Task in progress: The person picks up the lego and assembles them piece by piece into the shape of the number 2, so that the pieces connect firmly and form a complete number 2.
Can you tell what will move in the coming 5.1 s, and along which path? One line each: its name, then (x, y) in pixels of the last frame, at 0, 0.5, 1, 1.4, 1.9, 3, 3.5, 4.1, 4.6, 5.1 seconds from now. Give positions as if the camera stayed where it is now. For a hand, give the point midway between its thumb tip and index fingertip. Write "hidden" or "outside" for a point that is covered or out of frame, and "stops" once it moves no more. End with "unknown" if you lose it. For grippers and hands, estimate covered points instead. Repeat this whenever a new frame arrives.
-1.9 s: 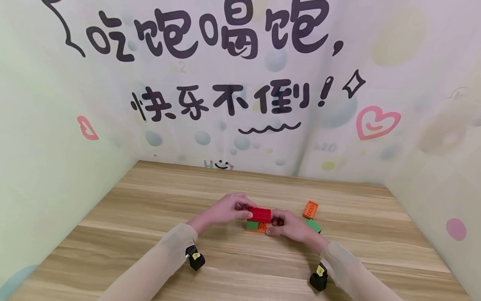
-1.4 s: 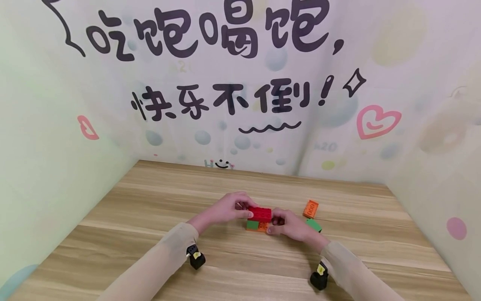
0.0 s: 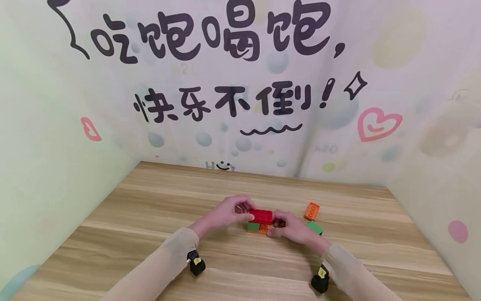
right hand: (267, 229) (267, 229) (267, 229) (267, 229) (267, 229) (267, 229) (267, 229) (268, 225) (278, 208) (290, 213)

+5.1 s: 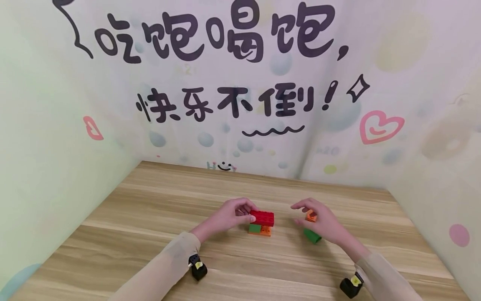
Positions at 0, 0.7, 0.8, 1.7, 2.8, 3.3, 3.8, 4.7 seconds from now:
green square lego brick: (313, 235) (313, 232) (313, 232) (312, 233) (300, 215) (294, 211) (285, 206) (275, 206)
right hand: (292, 215) (303, 227) (304, 228) (307, 232) (299, 216) (293, 209) (284, 205) (272, 204)

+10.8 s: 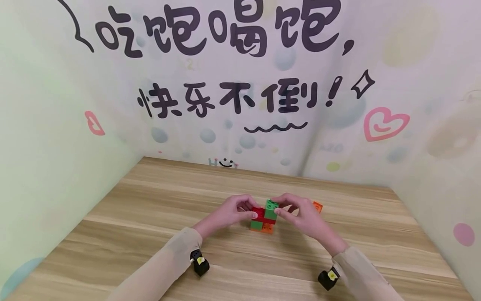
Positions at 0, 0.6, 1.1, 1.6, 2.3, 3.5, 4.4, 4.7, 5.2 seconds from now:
right hand: (271, 206) (273, 207) (271, 207) (273, 205) (308, 192) (312, 211) (309, 215) (308, 210) (305, 210)

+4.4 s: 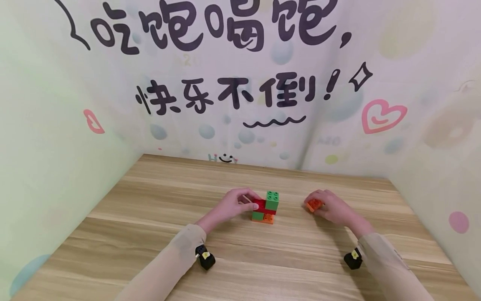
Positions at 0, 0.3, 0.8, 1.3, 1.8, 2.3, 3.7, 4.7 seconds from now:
flat orange lego plate: (314, 204) (314, 202) (310, 202) (307, 203) (304, 206) (303, 203) (294, 190) (286, 182)
right hand: (309, 208) (308, 203) (305, 203) (304, 202) (304, 202) (303, 202) (298, 191) (291, 184)

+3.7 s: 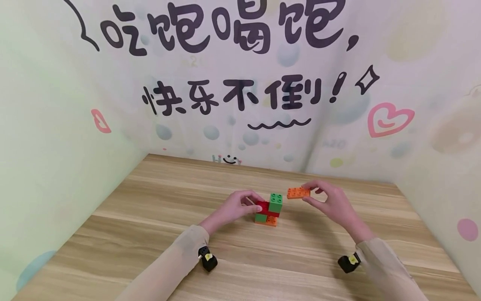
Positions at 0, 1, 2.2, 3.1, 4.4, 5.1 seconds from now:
flat orange lego plate: (298, 193) (290, 185) (274, 193) (271, 195) stops
right hand: (302, 194) (296, 187) (278, 194) stops

